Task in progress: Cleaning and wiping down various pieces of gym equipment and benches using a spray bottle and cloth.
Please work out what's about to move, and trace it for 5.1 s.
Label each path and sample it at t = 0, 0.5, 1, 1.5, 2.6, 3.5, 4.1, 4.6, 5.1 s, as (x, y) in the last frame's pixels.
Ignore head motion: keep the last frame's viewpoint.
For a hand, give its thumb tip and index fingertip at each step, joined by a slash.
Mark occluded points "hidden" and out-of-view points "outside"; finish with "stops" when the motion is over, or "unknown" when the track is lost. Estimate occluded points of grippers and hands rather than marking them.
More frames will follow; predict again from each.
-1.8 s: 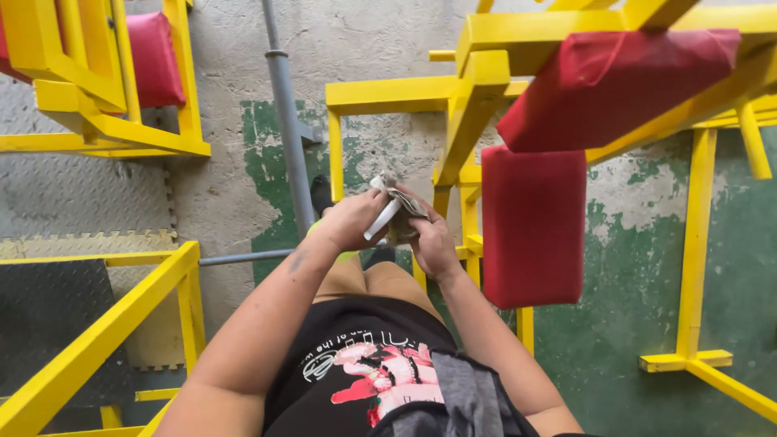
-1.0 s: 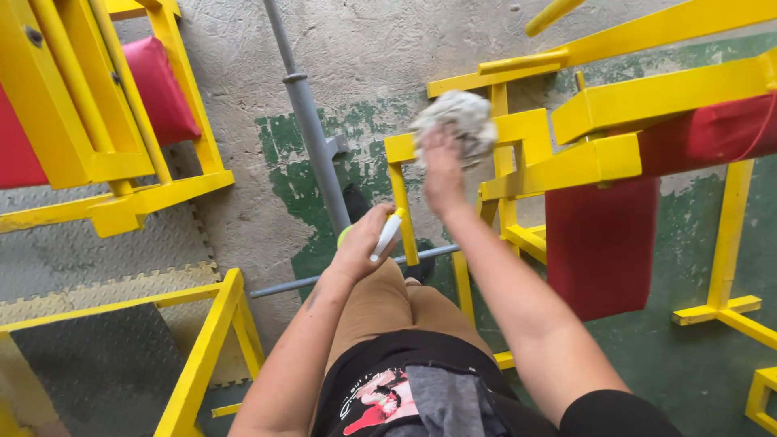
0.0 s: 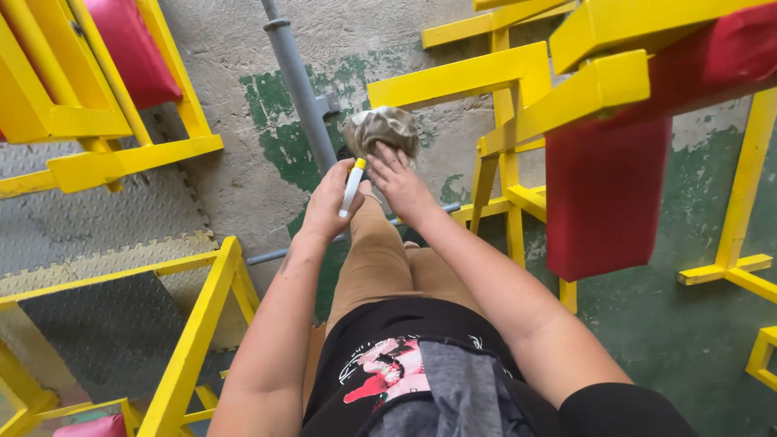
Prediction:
green spray bottle with white and yellow nozzle: (351, 191) (421, 250) (502, 272) (492, 220) (482, 199) (557, 239) (555, 203) (557, 195) (533, 218)
dirty white cleaning cloth: (382, 136) (469, 244) (517, 251) (463, 236) (454, 205) (644, 223) (628, 263) (636, 197) (582, 265)
left hand: (364, 192)/(352, 161) (430, 253)/(433, 221) (504, 279)/(523, 251) (489, 228)/(511, 206) (483, 206)/(497, 187) (554, 246)/(581, 227) (547, 212)/(582, 179) (550, 208)/(580, 185) (524, 226)/(564, 204)
right hand: (388, 181)/(370, 161) (471, 247)/(453, 245) (533, 255)/(529, 243) (476, 233)/(469, 231) (461, 196)/(470, 186) (615, 242)/(654, 225) (597, 260)/(633, 247) (628, 202)/(641, 183) (553, 272)/(574, 256)

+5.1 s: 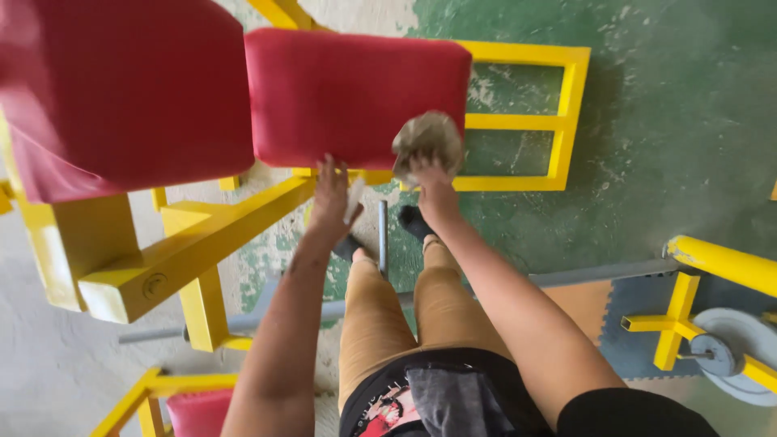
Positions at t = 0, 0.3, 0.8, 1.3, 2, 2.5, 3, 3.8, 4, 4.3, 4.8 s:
green spray bottle with white and yellow nozzle: (353, 200) (388, 236) (506, 252) (662, 274) (702, 193) outside outside outside outside outside outside
dirty white cleaning cloth: (429, 146) (411, 215) (547, 242) (731, 272) (764, 180) outside outside outside outside outside outside
left hand: (363, 208)/(345, 164) (396, 249)/(393, 213) (509, 265)/(515, 236) (663, 286)/(676, 261) (706, 204)/(719, 177) outside outside outside outside outside outside
right hand: (428, 182)/(413, 156) (424, 228)/(414, 205) (563, 259)/(549, 236) (751, 288)/(725, 252) outside/(763, 159) outside outside outside outside outside outside

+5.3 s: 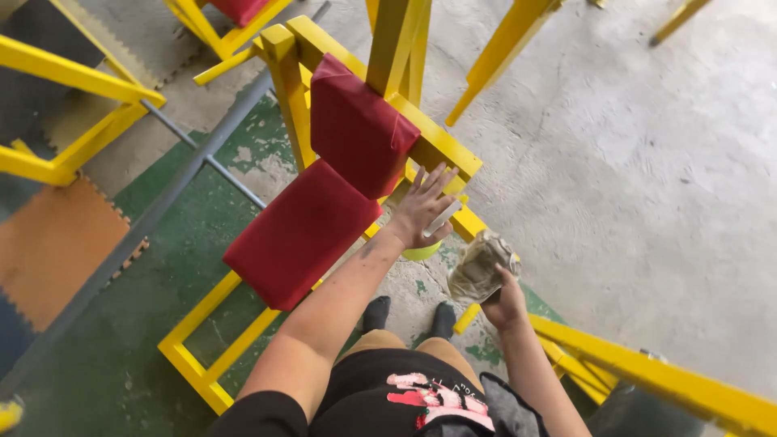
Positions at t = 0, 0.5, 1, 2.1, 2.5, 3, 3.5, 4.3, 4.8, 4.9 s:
green spray bottle with white and yellow nozzle: (435, 226) (451, 223) (455, 222) (459, 220) stops
dirty white cleaning cloth: (482, 267) (486, 215) (476, 228) (509, 257) (464, 197) (474, 221) (518, 237) (515, 258) (472, 220) (480, 230)
left hand: (448, 226)/(453, 201) (460, 221)/(457, 198) stops
right hand: (498, 267)/(483, 256) (490, 212)/(486, 200) (478, 261)/(461, 241) (520, 271)/(514, 251) (473, 214)/(468, 193) (479, 243)/(474, 219) (527, 248)/(517, 236) (522, 257)/(514, 250) (469, 251)/(451, 236) (486, 261)/(469, 247)

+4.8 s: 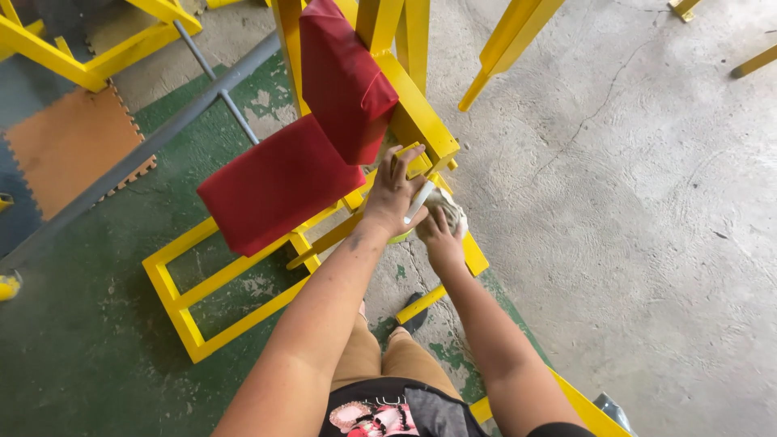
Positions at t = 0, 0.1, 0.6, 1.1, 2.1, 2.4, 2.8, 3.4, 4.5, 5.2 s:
green spray bottle with white and yellow nozzle: (416, 205) (417, 207) (415, 207) (401, 262) outside outside outside outside outside (500, 415)
dirty white cleaning cloth: (447, 214) (454, 226) (477, 282) (442, 306) outside outside outside outside outside (549, 386)
left hand: (422, 205)/(420, 187) (422, 207)/(421, 189) (421, 209)/(419, 193) (401, 272)/(410, 245) outside outside outside outside outside (501, 425)/(532, 413)
right hand: (435, 244)/(422, 225) (451, 260)/(438, 241) (480, 313)/(475, 291) (451, 318)/(450, 317) outside outside outside outside outside (567, 418)/(571, 397)

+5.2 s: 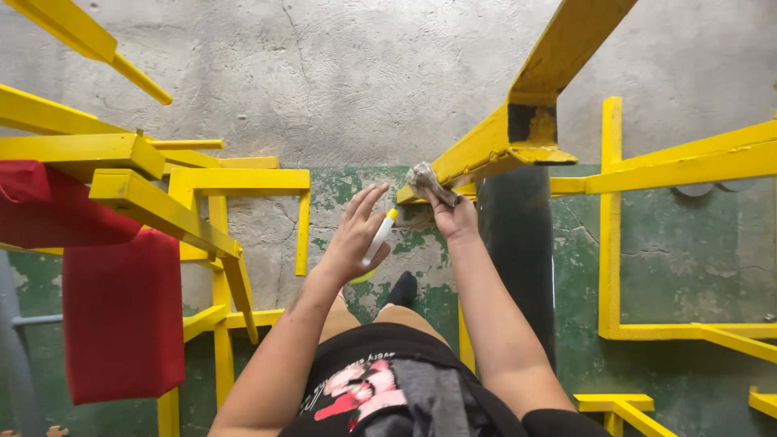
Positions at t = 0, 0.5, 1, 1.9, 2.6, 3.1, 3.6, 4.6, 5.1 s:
green spray bottle with white and yellow nozzle: (378, 240) (394, 199) (354, 215) (349, 217) (424, 234) (452, 251) (456, 252) (446, 242) (475, 247)
dirty white cleaning cloth: (429, 183) (481, 173) (455, 136) (437, 261) (508, 195) (492, 170) (471, 212) (461, 232) (510, 253)
left hand: (386, 244)/(389, 215) (400, 207)/(404, 176) (363, 222)/(363, 187) (354, 227)/(368, 197) (428, 243)/(446, 216) (460, 255)/(468, 229) (464, 256)/(471, 234) (451, 248)/(458, 229) (473, 255)/(495, 239)
right hand: (456, 185)/(445, 172) (451, 220)/(470, 184) (433, 183)/(438, 154) (447, 244)/(445, 248) (529, 178)/(521, 155) (495, 211)/(497, 182) (472, 233)/(475, 212) (474, 243)/(466, 229) (517, 260)/(517, 246)

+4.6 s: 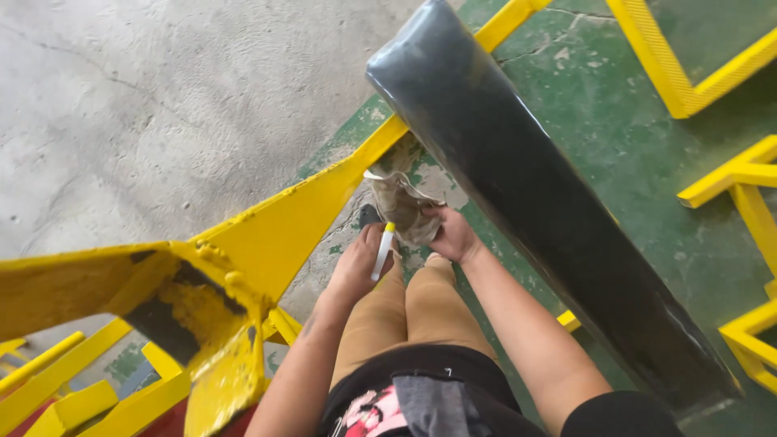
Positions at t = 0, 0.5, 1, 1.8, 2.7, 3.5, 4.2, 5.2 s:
green spray bottle with white and yellow nozzle: (382, 254) (411, 245) (430, 249) (482, 203) (422, 170) (597, 260) (560, 253) (562, 265)
dirty white cleaning cloth: (404, 206) (469, 191) (493, 154) (546, 152) (388, 60) (647, 258) (633, 249) (573, 249)
left hand: (393, 256)/(386, 228) (417, 252)/(425, 219) (437, 257)/(440, 224) (487, 210)/(489, 177) (431, 174)/(428, 141) (607, 271)/(617, 239) (568, 262)/(579, 234) (564, 271)/(588, 251)
right hand: (425, 207)/(408, 196) (482, 195)/(472, 176) (488, 192)/(475, 167) (557, 184)/(533, 159) (406, 98)/(381, 89) (634, 287)/(638, 257) (617, 238)/(616, 228) (551, 272)/(560, 249)

